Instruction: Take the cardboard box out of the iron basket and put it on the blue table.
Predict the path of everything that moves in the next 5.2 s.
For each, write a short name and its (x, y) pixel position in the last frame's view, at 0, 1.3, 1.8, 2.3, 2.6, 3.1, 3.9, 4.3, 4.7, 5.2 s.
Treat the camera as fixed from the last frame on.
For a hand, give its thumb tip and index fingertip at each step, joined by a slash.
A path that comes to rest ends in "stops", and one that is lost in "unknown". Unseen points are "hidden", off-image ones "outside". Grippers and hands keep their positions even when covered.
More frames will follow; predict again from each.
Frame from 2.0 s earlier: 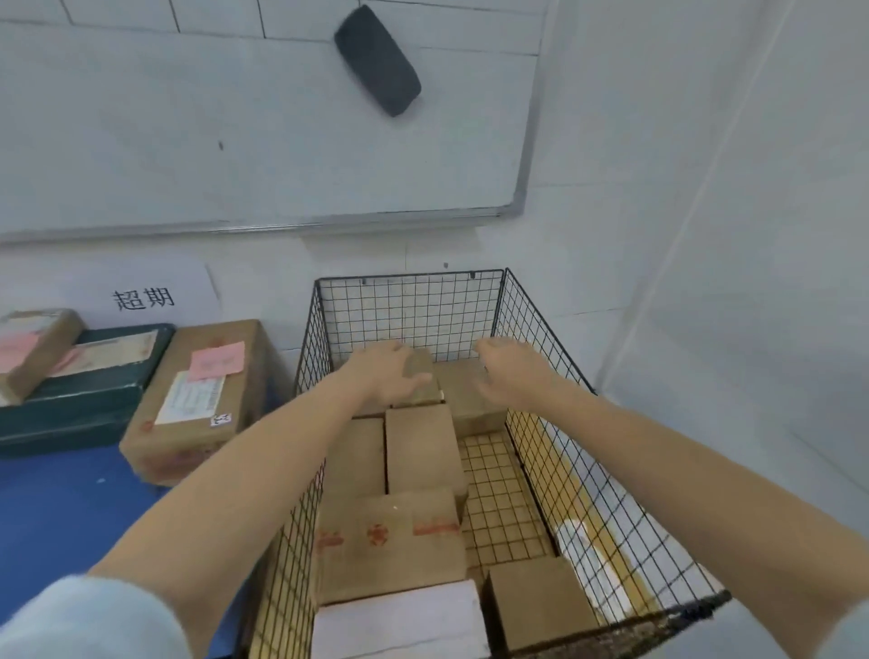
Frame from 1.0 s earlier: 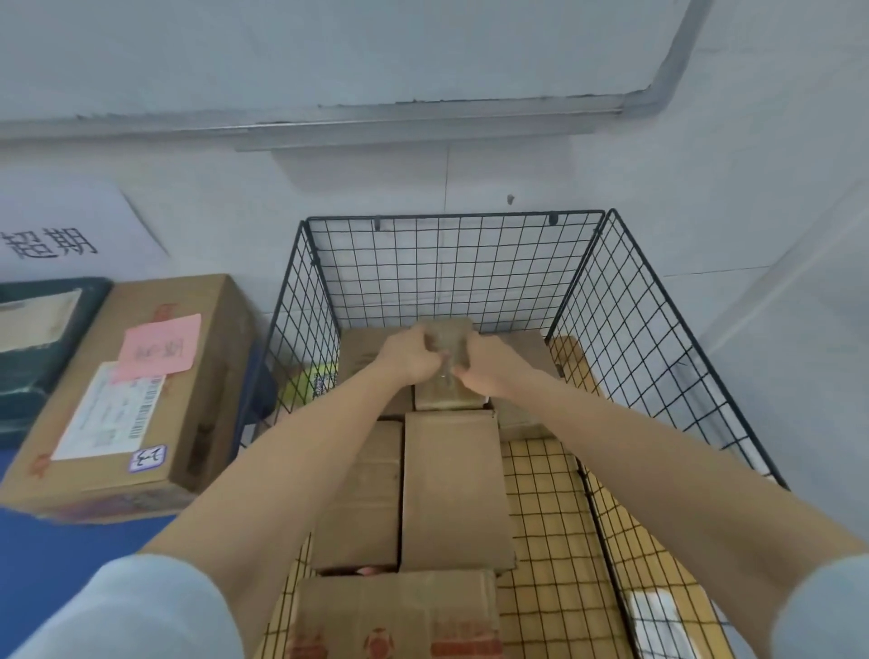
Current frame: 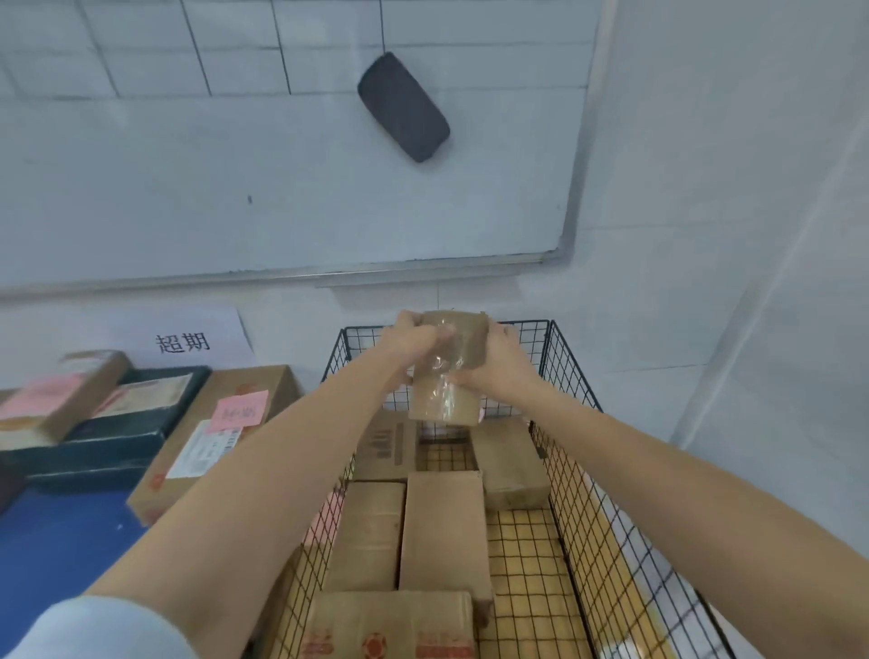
small taped cardboard box with pink note: (449, 367) (458, 376) (462, 374) (453, 393) (446, 390) (439, 385) (444, 386) (432, 383) (401, 389) (187, 370)
left hand: (454, 330)/(429, 323) (452, 372)/(435, 366) (454, 395)/(433, 354) (427, 382)/(394, 375) (427, 388)/(399, 364) (404, 366)/(380, 353) (444, 400)/(424, 357) (424, 387)/(406, 348) (365, 386)/(362, 368) (110, 370)/(129, 356)
right hand: (451, 372)/(462, 330) (444, 392)/(477, 363) (446, 416)/(481, 353) (454, 409)/(489, 372) (463, 409)/(494, 386) (460, 410)/(485, 389) (450, 388)/(459, 372) (435, 398)/(462, 357) (384, 424)/(405, 336) (123, 441)/(168, 332)

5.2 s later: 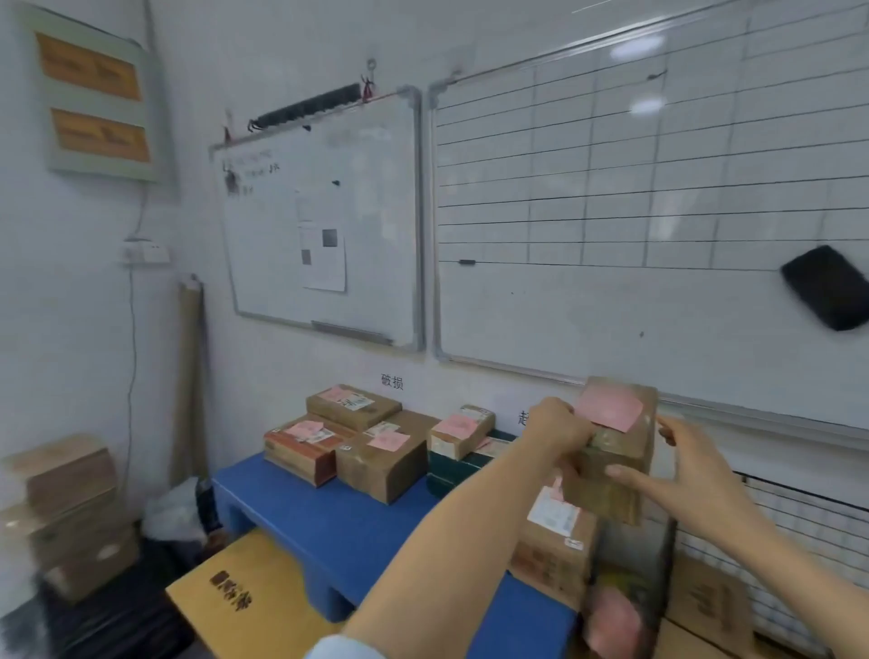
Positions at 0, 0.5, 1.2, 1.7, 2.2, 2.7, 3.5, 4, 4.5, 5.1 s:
small taped cardboard box with pink note: (611, 446) (422, 399) (341, 367) (326, 364) (326, 371) (326, 373) (326, 373) hidden hidden hidden
left hand: (579, 428)/(578, 423) (398, 387)/(405, 388) (321, 362)/(329, 360) (312, 358)/(318, 359) (317, 362)/(321, 365) (315, 349)/(316, 329) (431, 396)/(440, 385) (705, 525)/(701, 493) outside outside/(788, 638)
right hand: (604, 477)/(631, 417) (403, 409)/(452, 367) (325, 388)/(363, 361) (310, 372)/(339, 354) (315, 375)/(330, 364) (315, 370)/(338, 348) (434, 414)/(462, 386) (720, 588)/(785, 545) outside outside/(840, 639)

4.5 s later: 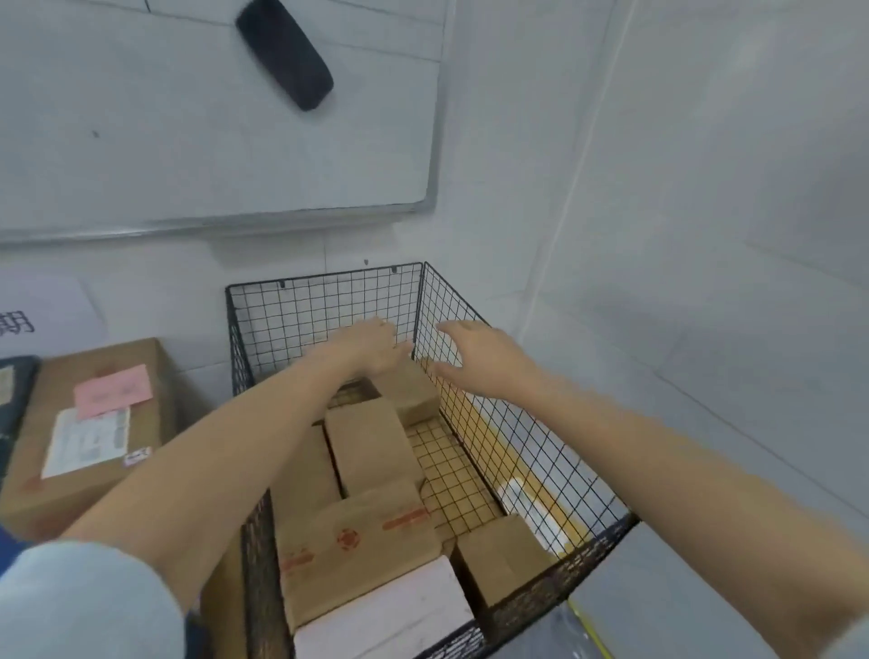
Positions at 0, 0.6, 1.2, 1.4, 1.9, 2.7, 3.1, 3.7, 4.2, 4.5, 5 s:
larger cardboard box with white label and pink note: (372, 446) (372, 446) (375, 448) (381, 430) (393, 313) (363, 310) (357, 301) (372, 314) (362, 310) stops
left hand: (412, 341)/(392, 329) (368, 387)/(344, 385) (349, 394)/(327, 415) (345, 376)/(327, 401) (331, 281)/(328, 287) (322, 301)/(310, 306) (330, 316)/(302, 307) (340, 334)/(323, 302) (316, 307)/(286, 313) (321, 313)/(280, 288) (328, 313)/(264, 284)
right hand: (427, 361)/(437, 320) (366, 389)/(367, 366) (363, 405)/(382, 407) (376, 386)/(386, 388) (367, 277)/(383, 267) (360, 305)/(378, 291) (362, 325)/(372, 291) (374, 328)/(378, 274) (376, 330)/(384, 278) (373, 344)/(382, 289) (370, 330)/(389, 316)

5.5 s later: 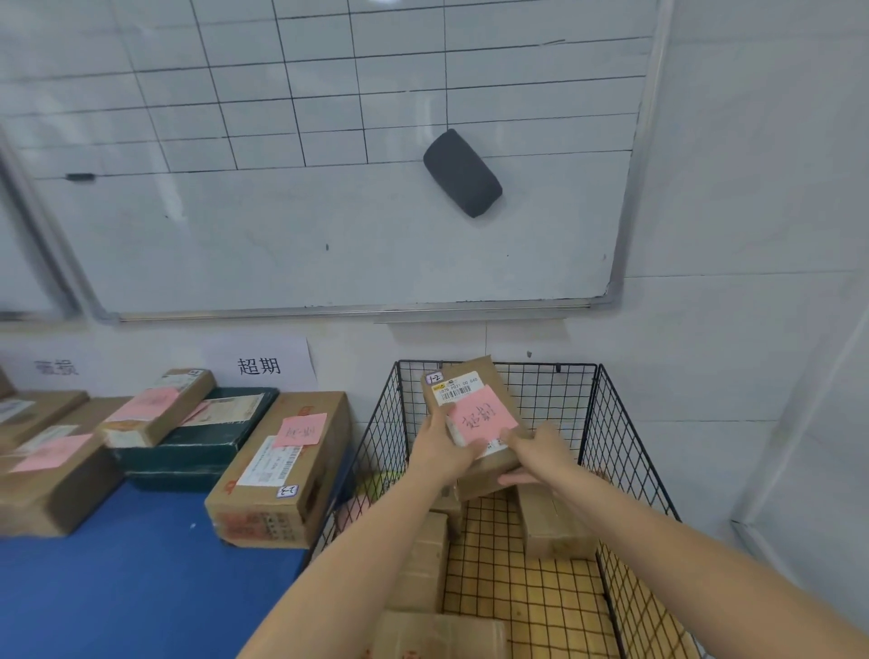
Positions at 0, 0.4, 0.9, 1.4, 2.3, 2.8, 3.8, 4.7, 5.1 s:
larger cardboard box with white label and pink note: (475, 425) (477, 435) (457, 386) (343, 390) (207, 381) (215, 394) stops
left hand: (484, 442)/(451, 403) (462, 444)/(427, 409) (426, 390)/(411, 359) (293, 402)/(287, 373) (157, 376)/(153, 357) (174, 378)/(175, 365) (206, 358)/(215, 330) (504, 463)/(493, 430) (518, 478)/(509, 451)
right hand: (496, 433)/(515, 427) (491, 437)/(512, 430) (477, 405)/(509, 391) (382, 442)/(435, 402) (172, 418)/(217, 368) (190, 406)/(215, 376) (205, 403)/(234, 357) (529, 467)/(548, 438) (540, 494)/(551, 462)

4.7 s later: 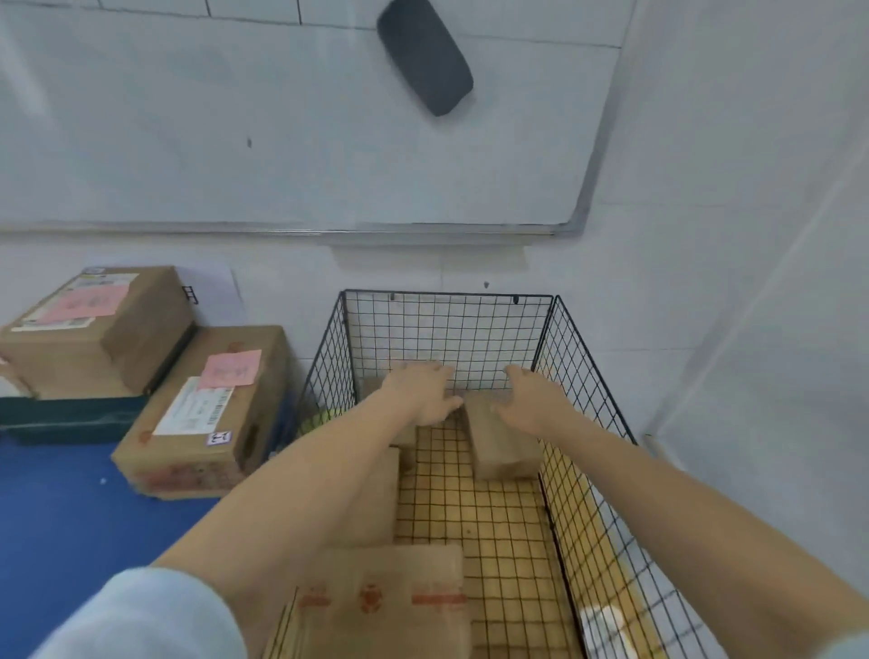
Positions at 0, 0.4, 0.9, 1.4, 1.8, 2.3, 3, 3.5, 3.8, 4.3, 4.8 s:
flat cardboard box with white label and pink note: (500, 435) (500, 435) (497, 431) (478, 408) (480, 371) (469, 343) (454, 330) (454, 334) (436, 337) (421, 337) (430, 346)
left hand: (463, 397)/(451, 363) (473, 410)/(463, 384) (477, 436)/(470, 391) (476, 368)/(464, 371) (463, 324)/(446, 339) (446, 332)/(435, 332) (428, 326)/(413, 328) (423, 337)/(419, 306) (395, 324)/(392, 305) (389, 316)/(363, 305) (404, 331)/(386, 298)
right hand: (488, 399)/(506, 370) (493, 424)/(503, 392) (495, 432)/(521, 406) (469, 371)/(517, 374) (497, 330)/(531, 333) (463, 342)/(481, 327) (461, 343)/(485, 302) (462, 349)/(516, 277) (475, 330)/(489, 317) (463, 349)/(471, 342) (444, 366)/(476, 303)

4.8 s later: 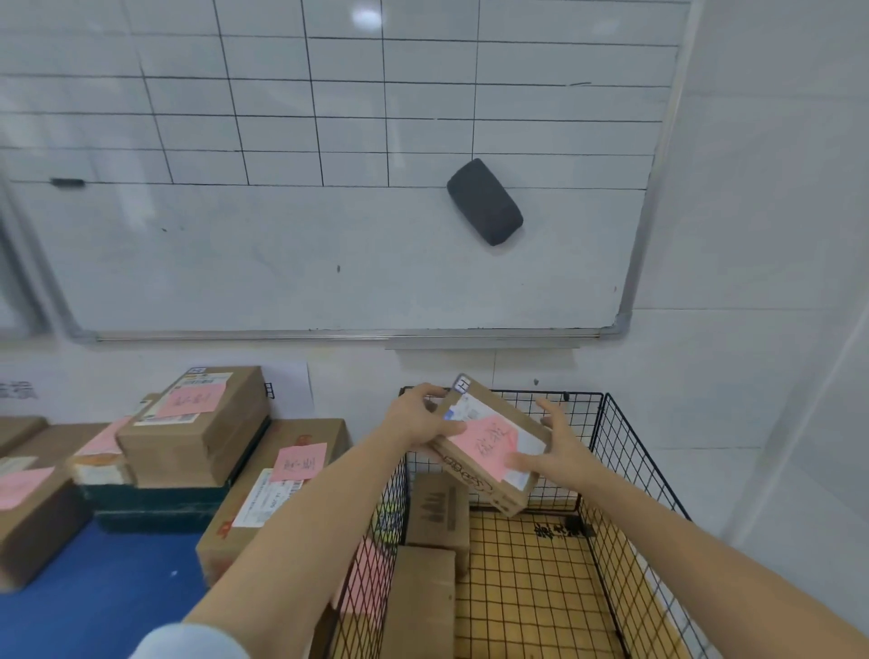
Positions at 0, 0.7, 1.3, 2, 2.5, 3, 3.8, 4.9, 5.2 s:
flat cardboard box with white label and pink note: (489, 444) (514, 426) (521, 427) (475, 420) (304, 403) (54, 435) outside outside outside
left hand: (466, 430)/(446, 396) (518, 439)/(482, 390) (502, 436)/(482, 405) (458, 422)/(429, 407) (266, 405)/(254, 377) outside outside outside outside
right hand: (505, 465)/(530, 402) (525, 429)/(551, 422) (529, 441)/(536, 417) (483, 436)/(493, 406) (337, 475)/(409, 388) (106, 513)/(192, 422) outside outside outside

